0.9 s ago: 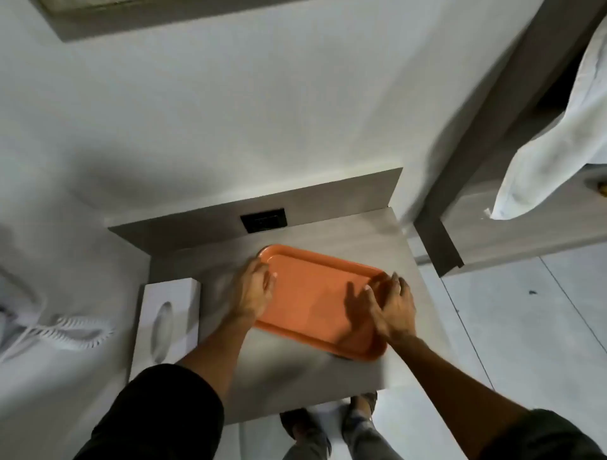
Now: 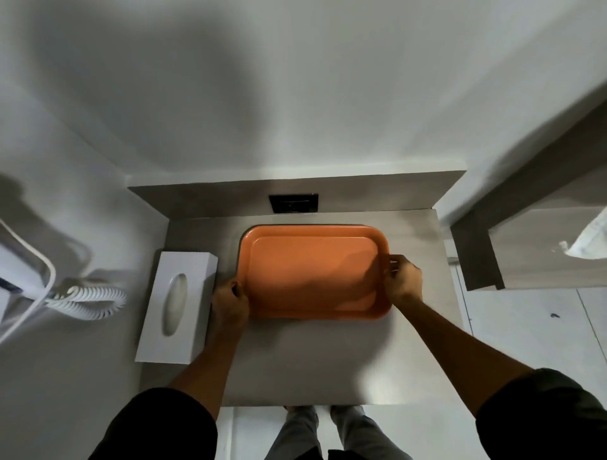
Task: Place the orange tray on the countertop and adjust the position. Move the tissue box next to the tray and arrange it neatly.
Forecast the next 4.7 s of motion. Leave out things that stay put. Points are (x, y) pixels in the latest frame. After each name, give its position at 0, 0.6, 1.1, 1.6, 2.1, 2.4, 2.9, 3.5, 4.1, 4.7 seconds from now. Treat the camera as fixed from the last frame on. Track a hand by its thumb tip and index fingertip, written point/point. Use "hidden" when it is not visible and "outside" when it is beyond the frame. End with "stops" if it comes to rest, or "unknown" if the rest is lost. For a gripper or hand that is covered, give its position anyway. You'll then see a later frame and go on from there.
orange tray: (314, 271) (310, 270) (311, 271) (311, 269) (310, 254) stops
white tissue box: (176, 305) (176, 305) (176, 305) (176, 305) (176, 305) (176, 305) (176, 305) (177, 300) (181, 272) (182, 254)
left hand: (237, 294)/(245, 297) (261, 293)/(240, 281) (287, 339)/(271, 305) (289, 340)/(272, 305) (288, 322)/(271, 289) (289, 322)/(273, 288) (220, 318)/(193, 293) (200, 320)/(148, 305) (205, 288)/(151, 275) (207, 272)/(157, 258)
right hand: (393, 274)/(391, 262) (377, 286)/(385, 266) (341, 349)/(347, 313) (339, 347)/(346, 311) (337, 327)/(345, 293) (337, 329)/(344, 292) (261, 347)/(256, 309) (237, 351)/(230, 318) stops

